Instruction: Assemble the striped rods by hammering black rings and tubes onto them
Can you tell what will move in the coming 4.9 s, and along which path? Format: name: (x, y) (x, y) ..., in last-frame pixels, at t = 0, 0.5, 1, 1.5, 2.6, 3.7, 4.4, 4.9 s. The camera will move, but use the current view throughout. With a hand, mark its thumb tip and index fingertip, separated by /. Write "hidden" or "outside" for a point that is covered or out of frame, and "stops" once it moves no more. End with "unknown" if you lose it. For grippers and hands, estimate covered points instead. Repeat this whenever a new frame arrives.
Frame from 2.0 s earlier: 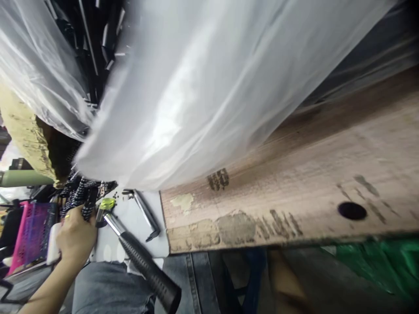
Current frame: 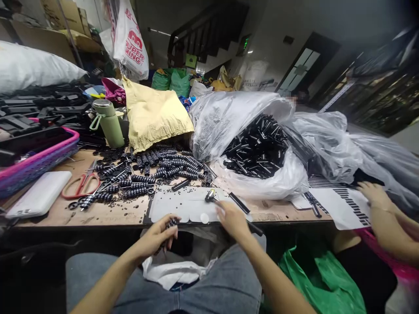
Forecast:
black-handled hammer: (234, 214) (234, 214) (234, 214) (234, 214) (225, 207) (220, 204) (227, 216) (227, 216)
striped rod: (170, 229) (182, 196) (177, 195) (182, 206) (188, 206) hidden hidden hidden
black tube: (239, 203) (200, 202) (202, 187) (187, 204) (192, 205) hidden hidden hidden
black tube: (181, 185) (181, 185) (181, 185) (181, 185) (181, 185) (184, 183) (200, 214) (198, 213)
striped rod: hidden hidden hidden hidden hidden hidden (176, 168) (189, 205)
left hand: (177, 228)/(181, 221) (192, 192)/(189, 194) (182, 189)/(184, 186) (187, 186)/(190, 188) (186, 208)/(193, 201) (183, 191)/(186, 192) (184, 175)/(187, 175) (188, 192)/(189, 194)
right hand: (220, 212)/(218, 209) (205, 194)/(202, 195) (193, 191)/(199, 180) (179, 228)/(188, 183) (226, 208)/(226, 213) (220, 203)/(222, 208) (192, 227)/(203, 196) (190, 229)/(201, 198)

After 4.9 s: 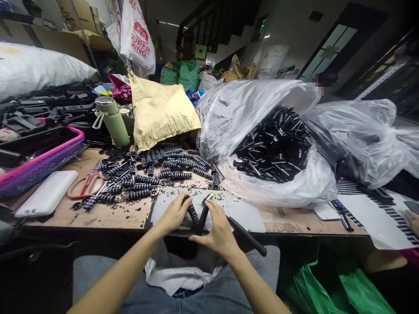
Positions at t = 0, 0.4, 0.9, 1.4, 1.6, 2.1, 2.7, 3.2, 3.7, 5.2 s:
black-handled hammer: (237, 227) (237, 227) (237, 227) (237, 227) (237, 227) (237, 227) (237, 227) (237, 227) (234, 208) (223, 205)
black tube: (203, 218) (197, 211) (192, 209) (191, 219) (181, 218) (190, 220) (195, 218) (202, 215) (194, 205) hidden
striped rod: (192, 213) (180, 212) (190, 217) (183, 218) (179, 219) (185, 223) (191, 221) (199, 218) (190, 207) hidden
left hand: (191, 197)/(192, 199) (186, 191)/(187, 191) (199, 220)/(197, 203) (179, 197)/(186, 191) (182, 196)/(189, 192) (193, 197)/(196, 201) (199, 199)/(202, 207) (200, 213)/(204, 199) (186, 211)/(195, 203) (191, 185)/(197, 176)
right hand: (193, 238)/(206, 204) (188, 228)/(200, 191) (197, 203)/(187, 206) (189, 226)/(198, 190) (183, 232)/(189, 194) (190, 236)/(192, 196) (190, 239)/(197, 197) (196, 223)/(203, 197) (229, 213)/(228, 220) (219, 194)/(218, 194)

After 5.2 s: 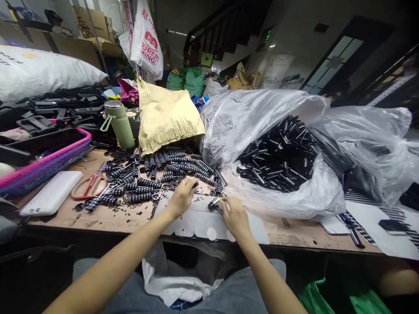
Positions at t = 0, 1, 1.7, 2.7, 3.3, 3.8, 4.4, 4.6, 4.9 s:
black-handled hammer: (226, 214) (249, 238) (249, 238) (249, 238) (249, 238) (249, 238) (244, 228) (232, 238) (205, 242)
striped rod: (194, 186) (198, 209) (192, 204) (200, 216) (200, 226) (203, 225) (199, 219) (200, 218) (197, 230)
black tube: hidden hidden hidden (216, 215) (205, 223) (206, 224) (205, 217) (204, 217) (199, 228)
left hand: (193, 191)/(199, 182) (201, 212)/(204, 201) (196, 205)/(197, 195) (204, 203)/(208, 198) (210, 205)/(210, 201) (206, 218)/(209, 208) (194, 221)/(204, 215) (199, 225)/(205, 214) (209, 237)/(210, 214)
right hand: (221, 201)/(220, 202) (206, 208)/(201, 202) (257, 176)/(261, 172) (206, 231)/(216, 196) (200, 245)/(207, 200) (196, 240)/(204, 204) (242, 235)/(240, 241) (235, 243)/(235, 254) (212, 244)/(211, 255)

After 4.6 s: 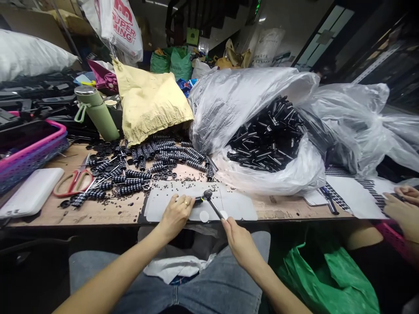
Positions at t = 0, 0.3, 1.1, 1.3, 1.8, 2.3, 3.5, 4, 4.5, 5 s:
black-handled hammer: (221, 216) (195, 222) (214, 205) (234, 202) (231, 196) (244, 207) stops
striped rod: (192, 201) (191, 212) (197, 207) hidden hidden hidden hidden hidden hidden hidden
black tube: (197, 200) (192, 210) (199, 206) hidden hidden hidden hidden hidden hidden hidden
striped rod: hidden hidden hidden hidden (180, 154) (190, 169) (174, 183) (179, 188) (175, 188) (192, 192)
black tube: hidden hidden hidden hidden hidden (205, 184) hidden hidden (195, 179) (201, 199)
left hand: (192, 208)/(198, 197) (203, 218)/(203, 197) (197, 213)/(207, 205) (200, 207)/(202, 195) (185, 161)/(190, 158) (199, 171)/(200, 166) (180, 183)/(181, 175) (185, 188)/(185, 179) (184, 185)/(183, 183) (202, 190)/(201, 186)
right hand: (226, 220)/(226, 230) (203, 223)/(204, 233) (217, 210)/(219, 220) (237, 206)/(242, 212) (224, 175)/(224, 174) (216, 185)/(213, 185) (183, 172)/(180, 174) (185, 182)/(182, 182) (192, 193)/(189, 194) (195, 216)/(206, 178)

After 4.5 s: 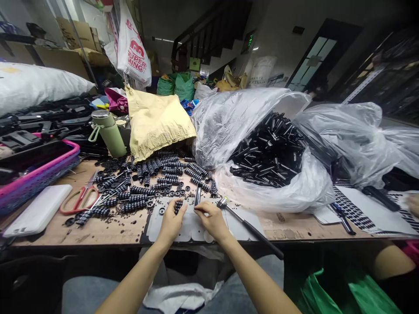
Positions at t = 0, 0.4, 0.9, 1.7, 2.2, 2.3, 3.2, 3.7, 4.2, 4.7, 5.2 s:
black-handled hammer: (250, 228) (250, 228) (250, 228) (250, 228) (250, 224) (249, 225) (228, 229) (204, 234) (226, 218) (246, 237) (246, 237)
striped rod: (178, 207) (195, 211) (202, 225) (212, 225) (202, 220) (202, 220) (200, 217) (197, 230) (194, 246) hidden hidden
black tube: (198, 197) (204, 218) (207, 224) (214, 225) (207, 220) (206, 219) (205, 215) (202, 229) (199, 244) hidden hidden
striped rod: hidden hidden hidden hidden hidden hidden hidden (212, 188) (212, 188) (214, 196) (184, 214)
left hand: (187, 203)/(186, 201) (206, 209)/(204, 204) (211, 204)/(212, 207) (215, 226)/(215, 216) (199, 223)/(207, 217) unknown
right hand: (195, 212)/(192, 213) (198, 238)/(209, 196) (200, 245)/(208, 204) (206, 238)/(217, 207) (234, 227)/(240, 216) (236, 228)/(241, 219) (234, 230)/(235, 244) (205, 231)/(208, 242) (219, 200)/(224, 201) (215, 202)/(217, 199) (193, 226)/(192, 223)

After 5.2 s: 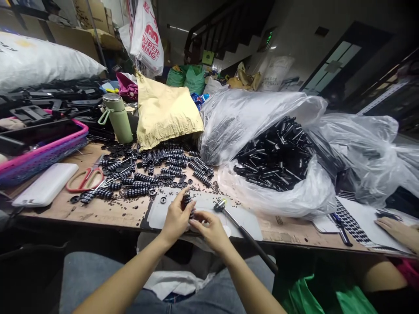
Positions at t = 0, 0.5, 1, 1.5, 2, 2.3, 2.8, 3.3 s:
striped rod: (187, 205) (174, 202) (175, 203) (173, 202) (187, 208) (194, 208) (189, 210) hidden
black ring: hidden (189, 184) (178, 197) hidden hidden hidden hidden hidden
black ring: hidden hidden hidden (185, 187) (193, 200) (198, 202) hidden hidden
left hand: (192, 203)/(187, 185) (181, 200)/(182, 194) (181, 202)/(182, 191) (179, 201)/(180, 193) (192, 207)/(194, 196) (198, 208)/(199, 195) (193, 210)/(195, 199) unknown
right hand: (194, 217)/(193, 215) (188, 188)/(186, 182) (185, 202)/(179, 195) (186, 190)/(185, 186) (197, 201)/(194, 197) (205, 204)/(198, 200) (201, 217)/(194, 207) (224, 187)/(225, 188)

